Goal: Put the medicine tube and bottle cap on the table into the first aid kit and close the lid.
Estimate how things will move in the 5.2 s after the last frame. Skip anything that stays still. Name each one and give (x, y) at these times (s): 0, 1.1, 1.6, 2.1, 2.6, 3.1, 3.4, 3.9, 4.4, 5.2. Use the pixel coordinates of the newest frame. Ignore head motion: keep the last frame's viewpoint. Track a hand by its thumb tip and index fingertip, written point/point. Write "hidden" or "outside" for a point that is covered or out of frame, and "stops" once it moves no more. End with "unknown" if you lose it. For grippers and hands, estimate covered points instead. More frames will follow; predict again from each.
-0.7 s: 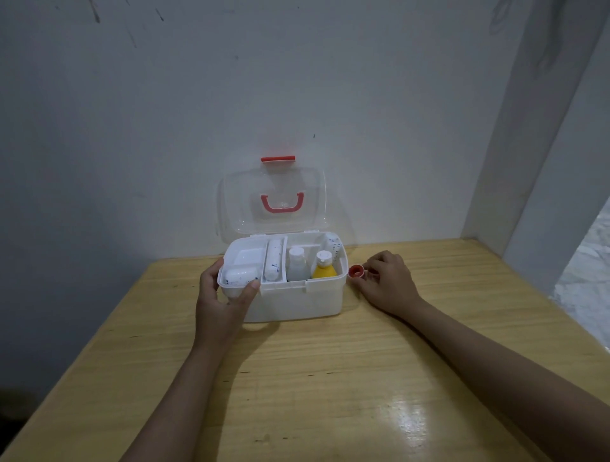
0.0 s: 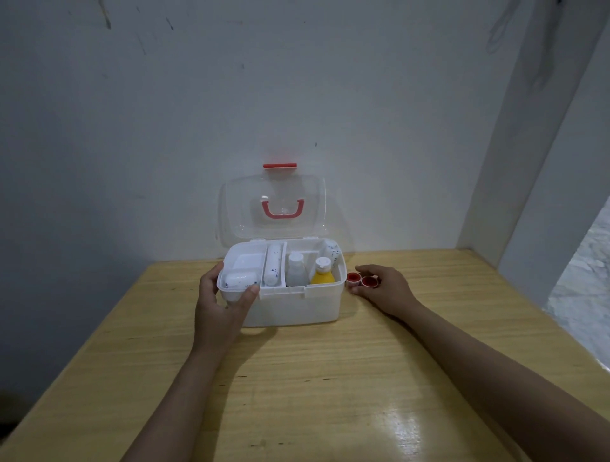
pair of small red-and-white tape rolls: (362, 281) (251, 248) (244, 260) stops
clear first aid kit lid with red handle and latch: (274, 207) (274, 207) (274, 207) (274, 207) (280, 203) (285, 254) (286, 257) stops
left hand: (254, 288)/(226, 264) (256, 289)/(226, 264) (257, 290)/(227, 265) (256, 289)/(227, 264) (257, 287)/(228, 262) (266, 286)/(220, 238) (253, 283)/(250, 258) stops
right hand: (350, 292)/(354, 270) (249, 257)/(244, 243) (254, 253)/(246, 233) (320, 189)/(333, 162) (327, 197)/(324, 175) (338, 272)/(333, 254) (330, 289)/(329, 264) (297, 255)/(296, 250) (288, 277)/(292, 270) (281, 288)/(293, 258)

